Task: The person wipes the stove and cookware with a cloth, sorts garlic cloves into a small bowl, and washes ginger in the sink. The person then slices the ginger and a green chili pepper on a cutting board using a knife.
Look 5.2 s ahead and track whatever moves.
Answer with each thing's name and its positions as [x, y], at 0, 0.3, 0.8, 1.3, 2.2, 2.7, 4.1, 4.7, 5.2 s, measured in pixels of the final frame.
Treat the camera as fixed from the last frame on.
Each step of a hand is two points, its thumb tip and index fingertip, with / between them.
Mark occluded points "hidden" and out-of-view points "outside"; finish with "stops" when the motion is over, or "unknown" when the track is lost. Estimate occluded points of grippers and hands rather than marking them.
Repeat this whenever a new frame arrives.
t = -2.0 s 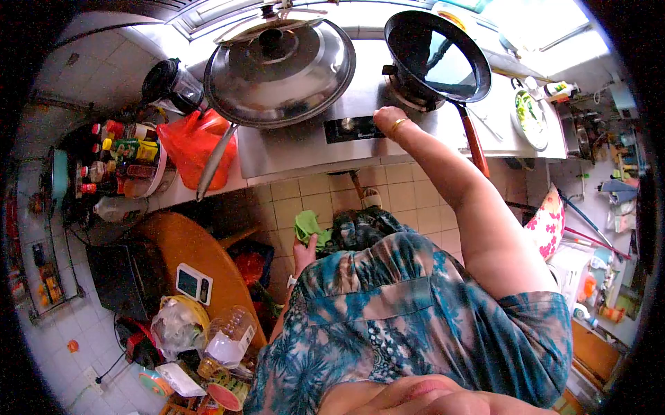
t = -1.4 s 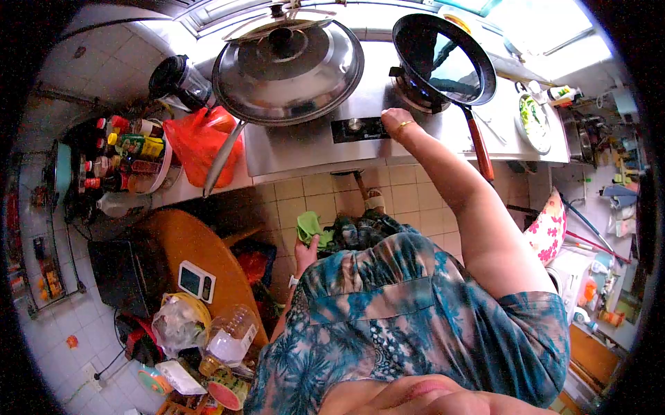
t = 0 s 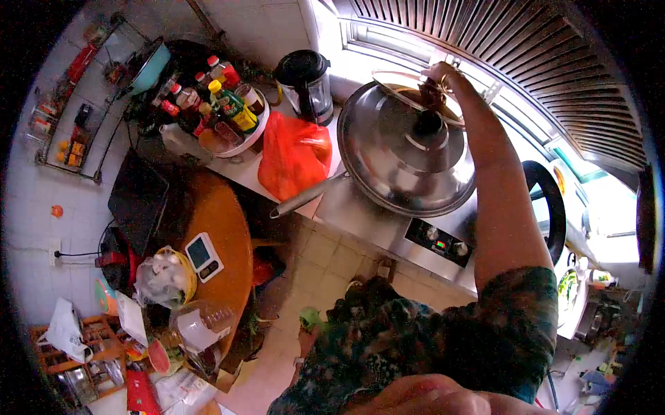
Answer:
green cloth: [311, 316] [314, 314] [318, 316] [318, 306] [442, 167] [422, 138] [616, 208] [638, 258] [544, 355]
glass pan lid: [420, 98] [420, 97] [421, 97] [421, 83] [522, 166] [541, 223] [535, 213] stops
large steel wok lid: [408, 148] [408, 148] [408, 148] [408, 148] [422, 152] [416, 145] [416, 134] stops
left hand: [319, 327]/[308, 318] [324, 324]/[318, 318] [326, 325]/[321, 322] [337, 305]/[335, 298] [447, 149]/[450, 119] [425, 129]/[423, 102] [441, 313]/[456, 281] [413, 270]/[417, 247] unknown
right hand: [418, 74]/[429, 76] [419, 73]/[425, 72] [417, 69]/[431, 72] [426, 60]/[439, 64] [553, 149]/[556, 148] [554, 208]/[557, 209] [599, 237]/[626, 222] unknown

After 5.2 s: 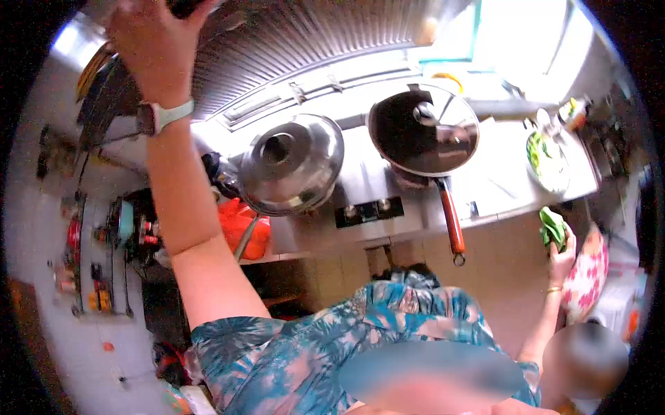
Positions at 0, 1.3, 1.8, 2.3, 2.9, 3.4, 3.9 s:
green cloth: [552, 228] [544, 284] [559, 283] [588, 203] [583, 176] [586, 156] [575, 151]
handful of peeled garlic cloves: hidden hidden [574, 168] [574, 168] [575, 157] stops
right hand: [556, 241]/[566, 224] [544, 296]/[556, 283] [561, 289]/[566, 283] [588, 215]/[592, 205] [578, 189]/[578, 181] [587, 164]/[584, 156] [581, 164]/[575, 159]

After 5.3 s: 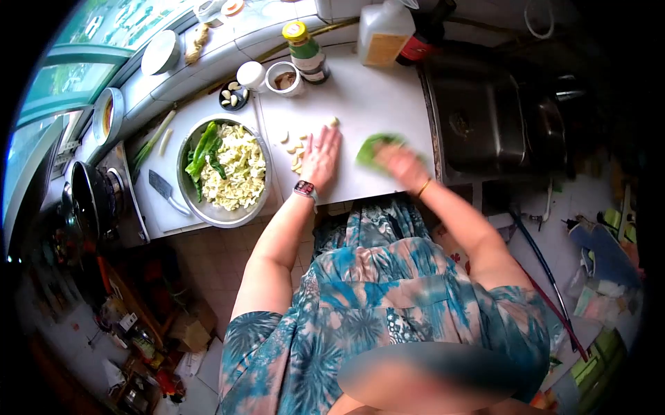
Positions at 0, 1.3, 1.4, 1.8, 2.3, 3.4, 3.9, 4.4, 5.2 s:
green cloth: [376, 149] [357, 135] [315, 142] [297, 147] [461, 144] [402, 85] [414, 95] stops
handful of peeled garlic cloves: [300, 148] [288, 140] [281, 144] stops
left hand: [329, 156]/[337, 133] [327, 146]/[310, 128] [311, 180]/[299, 167] [245, 237]/[247, 228] [245, 225]/[255, 216] [236, 224]/[243, 218] [240, 222]/[251, 218] [208, 228]/[220, 221] [152, 68]/[162, 66]
right hand: [396, 159]/[378, 152] [368, 150]/[359, 132] [323, 145]/[316, 131] [287, 167]/[280, 159] [460, 162]/[458, 149] [402, 91]/[404, 73] [244, 115]/[243, 112] [241, 99]/[238, 99] [230, 105]/[235, 103]

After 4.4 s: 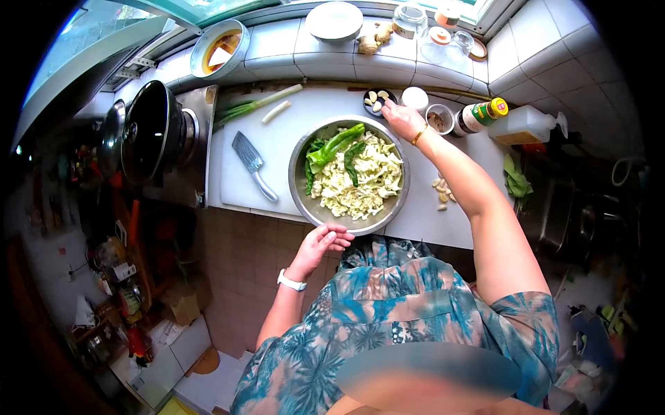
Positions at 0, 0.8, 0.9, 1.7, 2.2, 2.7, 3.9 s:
small white bowl: [334, 22] [334, 23] [333, 23] [432, 199] [432, 214] [439, 200] [426, 209]
handful of peeled garlic cloves: [443, 192] [443, 192] [443, 192] [450, 172] [442, 165] [453, 183] [428, 190]
left hand: [336, 232]/[346, 229] [323, 30]/[325, 34] [324, 35]/[328, 37] [406, 210]/[412, 194] [417, 226]/[415, 217] [430, 212]/[423, 202] [416, 224]/[408, 212]
right hand: [393, 116]/[389, 114] [379, 115]/[381, 115] [381, 112]/[379, 110] [437, 200]/[452, 169] [443, 169]/[441, 165] [449, 183]/[448, 177] [438, 166]/[441, 153]

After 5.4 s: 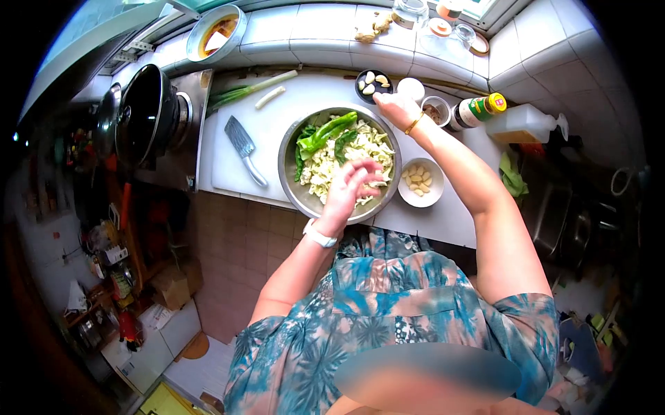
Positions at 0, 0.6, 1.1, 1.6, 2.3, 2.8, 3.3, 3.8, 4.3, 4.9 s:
small black dish: [373, 86] [413, 178] [434, 173] [447, 194] [551, 221] [586, 214] [584, 218] [577, 211] [569, 207] [558, 208]
left hand: [372, 174]/[381, 167] [416, 169]/[417, 159] [440, 181]/[438, 162] [434, 171]/[454, 183] [556, 202]/[555, 211] [588, 200]/[591, 209] [585, 202]/[587, 211] [579, 194]/[583, 204] [567, 195]/[567, 201] [553, 204]/[551, 193]
right hand: [381, 102]/[380, 101] [416, 204]/[419, 200] [440, 203]/[438, 195] [436, 216]/[445, 198] [579, 204]/[585, 198] [590, 231]/[590, 225] [580, 225]/[587, 217] [569, 222]/[575, 215] [576, 206]/[573, 204] [559, 223]/[560, 218]

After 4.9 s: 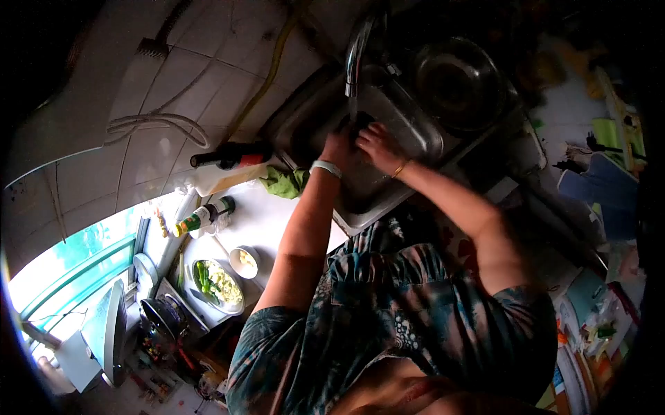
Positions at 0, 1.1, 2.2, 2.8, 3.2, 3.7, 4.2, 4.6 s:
small black dish: [355, 131] [342, 149] [359, 145] [309, 197] [301, 211] [318, 203] [219, 260] [150, 239]
left hand: [357, 129]/[353, 118] [343, 151]/[343, 141] [343, 203]/[339, 186] [294, 257]/[285, 233] [284, 268]/[277, 255] [268, 266]/[255, 252] [219, 265]/[213, 259] [152, 244]/[154, 244]
right hand: [367, 145]/[362, 139] [374, 78]/[372, 70] [354, 152]/[356, 126] [312, 185]/[309, 191] [292, 207]/[303, 196] [312, 194]/[324, 194] [226, 245]/[235, 255] [268, 251]/[275, 253]

